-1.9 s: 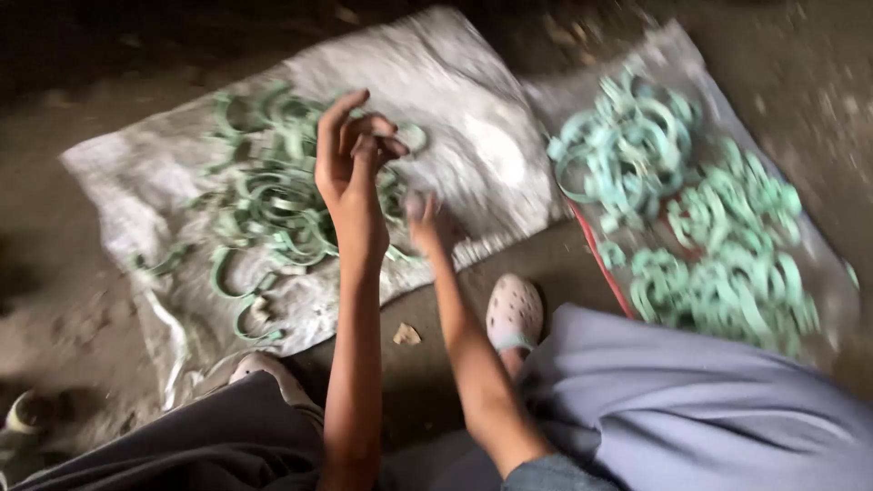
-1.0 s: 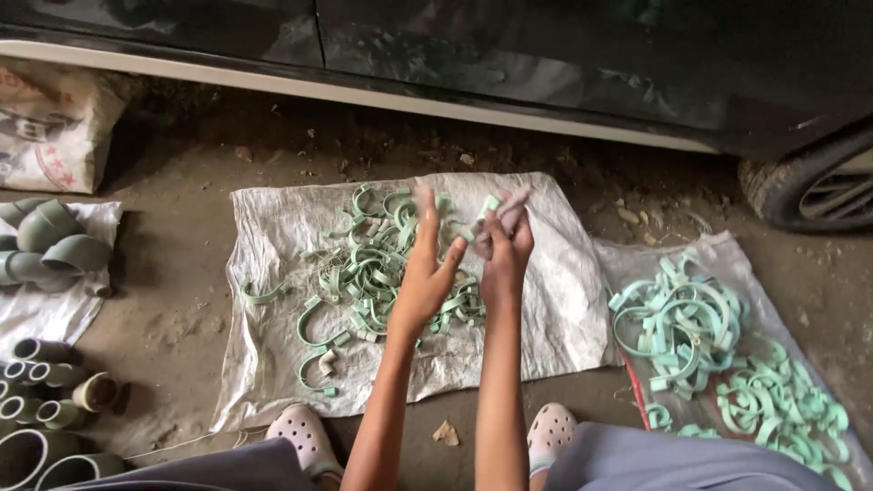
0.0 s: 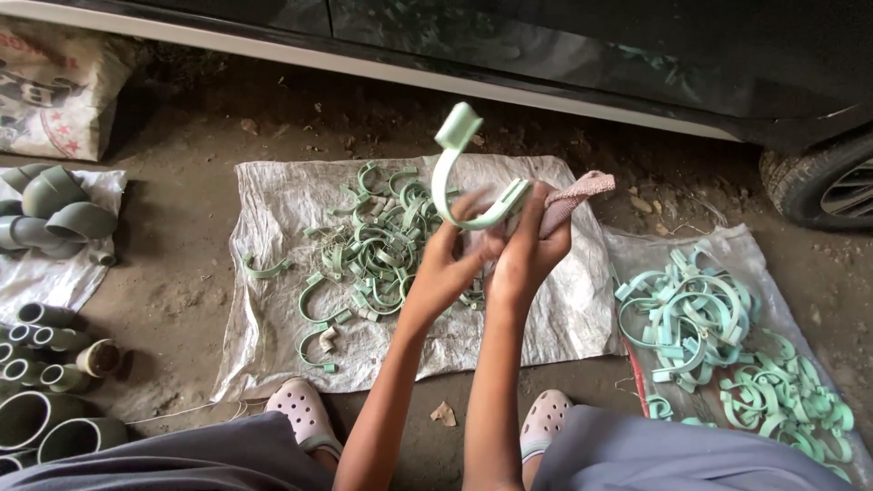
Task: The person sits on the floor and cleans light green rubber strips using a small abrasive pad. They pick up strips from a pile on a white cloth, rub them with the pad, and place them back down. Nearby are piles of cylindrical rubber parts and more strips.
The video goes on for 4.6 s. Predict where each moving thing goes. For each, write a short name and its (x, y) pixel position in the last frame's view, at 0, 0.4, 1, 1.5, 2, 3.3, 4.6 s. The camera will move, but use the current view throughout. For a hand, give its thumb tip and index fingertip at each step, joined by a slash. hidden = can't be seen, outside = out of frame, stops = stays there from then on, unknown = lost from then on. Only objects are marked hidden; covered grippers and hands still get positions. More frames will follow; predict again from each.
small pinkish-grey cleaning pad: (552, 209) (512, 243) (371, 232) (347, 206) (322, 240) (410, 213) (403, 218)
light green curved strip: (447, 205) (476, 195) (531, 188) (563, 195) (602, 206) (445, 260) (433, 271)
left hand: (511, 250)/(488, 187) (472, 236)/(472, 254) (367, 232)/(361, 236) (324, 211)/(326, 227) (304, 231)/(298, 223) (398, 204)/(407, 197) (385, 214)/(399, 188)
right hand: (545, 191)/(536, 193) (567, 195)/(558, 199) (627, 201)/(616, 200) (664, 213)/(668, 209) (724, 229)/(718, 227) (491, 193)/(487, 189) (441, 182)/(431, 188)

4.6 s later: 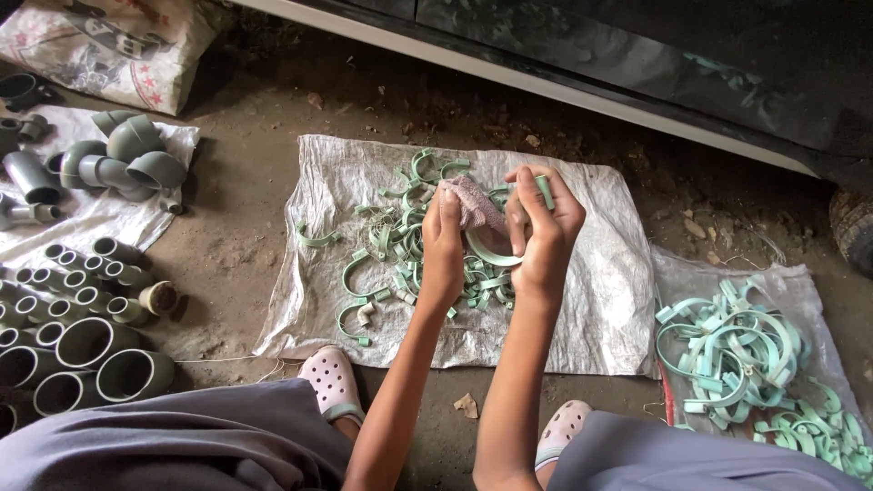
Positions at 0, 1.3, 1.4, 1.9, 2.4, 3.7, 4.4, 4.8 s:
small pinkish-grey cleaning pad: (472, 203) (518, 184) (522, 193) (477, 207) (410, 33) (426, 89) (450, 190) (451, 221)
light green curved strip: (496, 258) (542, 255) (549, 259) (509, 259) (439, 143) (475, 164) (503, 238) (500, 260)
left hand: (457, 195)/(470, 173) (517, 192)/(503, 158) (520, 204)/(528, 172) (466, 209)/(478, 193) (389, 22)/(411, 12) (424, 64)/(400, 85) (456, 184)/(452, 187) (442, 225)/(450, 207)
right hand: (524, 170)/(511, 175) (612, 182)/(590, 182) (620, 185)/(597, 185) (542, 176)/(526, 176) outside (546, 72)/(507, 75) (551, 165)/(512, 168) (529, 258)/(525, 229)

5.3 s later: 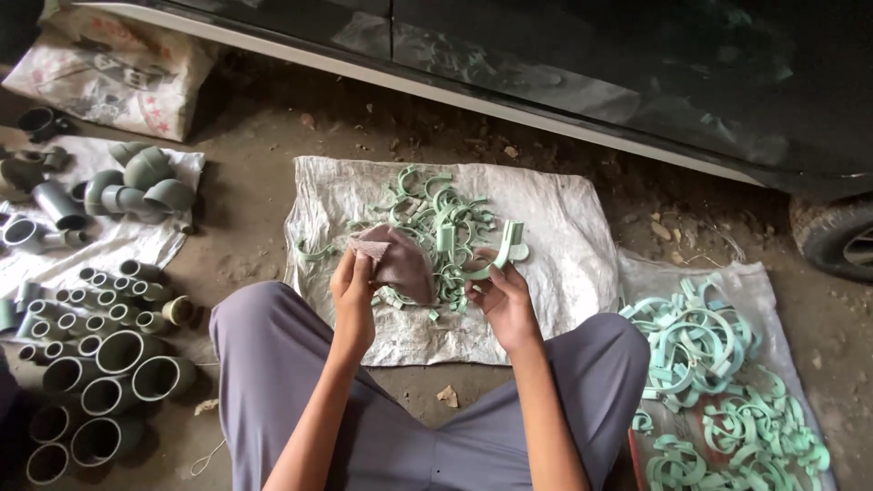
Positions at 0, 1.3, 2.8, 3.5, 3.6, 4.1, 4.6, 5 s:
small pinkish-grey cleaning pad: (398, 262) (391, 267) (386, 241) (388, 235) (386, 240) (386, 253) (392, 257) (398, 256)
light green curved strip: (492, 265) (418, 279) (402, 266) (416, 236) (418, 234) (408, 258) (416, 256) (414, 270)
left hand: (364, 258)/(367, 239) (397, 281)/(400, 265) (404, 250)/(371, 232) (393, 235)/(374, 224) (390, 240)/(368, 223) (387, 252)/(374, 229) (399, 258)/(384, 229) (402, 275)/(383, 234)
right hand: (488, 268)/(479, 252) (408, 295)/(411, 267) (408, 282)/(408, 253) (420, 249)/(419, 225) (422, 252)/(419, 230) (438, 263)/(445, 246) (429, 330)/(424, 363) (477, 318)/(469, 333)

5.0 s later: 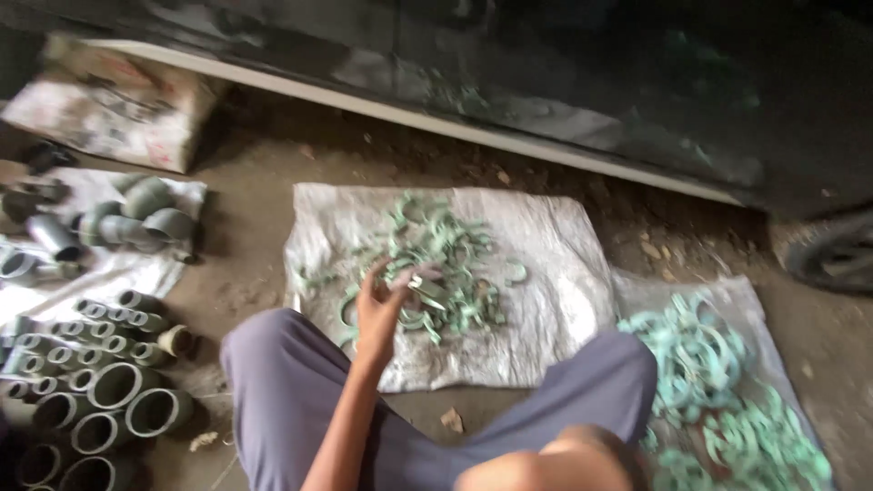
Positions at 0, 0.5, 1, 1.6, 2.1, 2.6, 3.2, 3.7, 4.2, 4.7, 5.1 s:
small pinkish-grey cleaning pad: (408, 277) (417, 285) (422, 189) (404, 260) (390, 269) (394, 257) (394, 255) (414, 256) (413, 262) (385, 256) (415, 274)
light green curved strip: (424, 291) (427, 308) (430, 222) (428, 254) (413, 270) (404, 280) (399, 275) (411, 273) (408, 279) (409, 283) (406, 290)
left hand: (413, 295)/(393, 256) (409, 297)/(389, 263) (409, 205)/(391, 171) (417, 262)/(397, 227) (394, 265)/(373, 236) (366, 239)/(374, 229) (393, 246)/(385, 226) (402, 261)/(389, 228) (404, 251)/(387, 229) (390, 245)/(391, 238) (409, 280)/(396, 238)
right hand: (503, 329)/(497, 344) (470, 307)/(471, 288) (426, 240)/(422, 214) (428, 279)/(426, 268) (409, 293)/(406, 284) (403, 301)/(402, 290) (397, 296)/(395, 291) (403, 296)/(400, 298) (400, 301)/(396, 300) (400, 307)/(395, 299) (400, 315)/(393, 308)

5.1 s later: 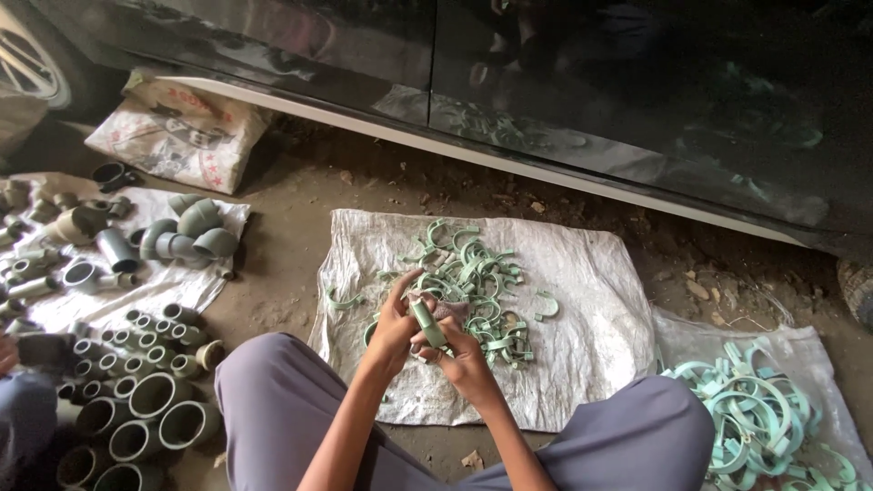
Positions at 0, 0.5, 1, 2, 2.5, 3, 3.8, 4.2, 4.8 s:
small pinkish-grey cleaning pad: (439, 308) (422, 285) (444, 298) (435, 281) (441, 293) (441, 284) (436, 284) (423, 268) (432, 267)
light green curved strip: (428, 325) (430, 312) (439, 311) (447, 314) (457, 309) (454, 307) (464, 293) (448, 289) (458, 272)
left hand: (433, 314)/(422, 270) (427, 284)/(439, 282) (429, 283)/(421, 266) (443, 273)/(441, 260) (445, 292)/(445, 272) (446, 283)/(451, 267) (436, 276)/(435, 261) (429, 261)/(431, 252) (440, 266)/(443, 246)
right hand: (421, 349)/(414, 342) (416, 341)/(416, 334) (420, 334)/(418, 329) (425, 342)/(424, 332) (432, 331)/(430, 326) (425, 328)/(426, 319) (444, 319)/(440, 316) (429, 316)/(428, 315) (436, 299)/(435, 294)

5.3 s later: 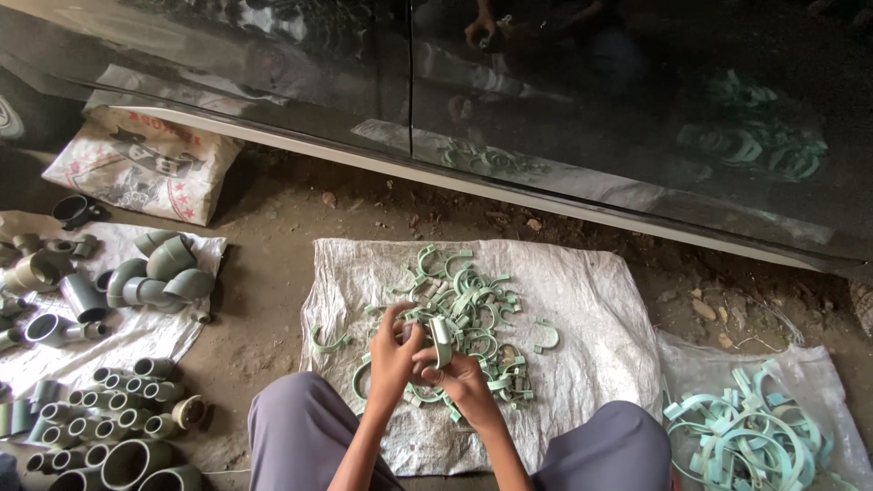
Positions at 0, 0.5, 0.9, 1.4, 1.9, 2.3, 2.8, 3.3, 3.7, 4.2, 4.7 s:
small pinkish-grey cleaning pad: (413, 334) (424, 317) (420, 344) (420, 394) (398, 416) (411, 406) (433, 393) (441, 418) (455, 427) (466, 433) (466, 427)
light green curved strip: (441, 341) (446, 326) (440, 354) (450, 406) (430, 426) (430, 425) (446, 421) (461, 379) (466, 376) (453, 360) (475, 382)
left hand: (419, 327)/(418, 310) (426, 312)/(431, 299) (427, 341)/(429, 314) (426, 392)/(422, 352) (388, 382)/(388, 337) (379, 381)/(391, 332) (435, 386)/(429, 337) (433, 368)/(444, 345) (435, 362)/(430, 338) (420, 359)/(422, 341) (451, 376)/(450, 354)
right hand: (421, 372)/(413, 360) (432, 354)/(423, 339) (426, 379)/(419, 365) (426, 432)/(420, 418) (426, 444)/(413, 444) (430, 451)/(423, 460) (435, 445)/(427, 449) (453, 418)/(471, 366) (450, 416)/(437, 421) (457, 413)/(453, 390) (466, 387)/(469, 386)

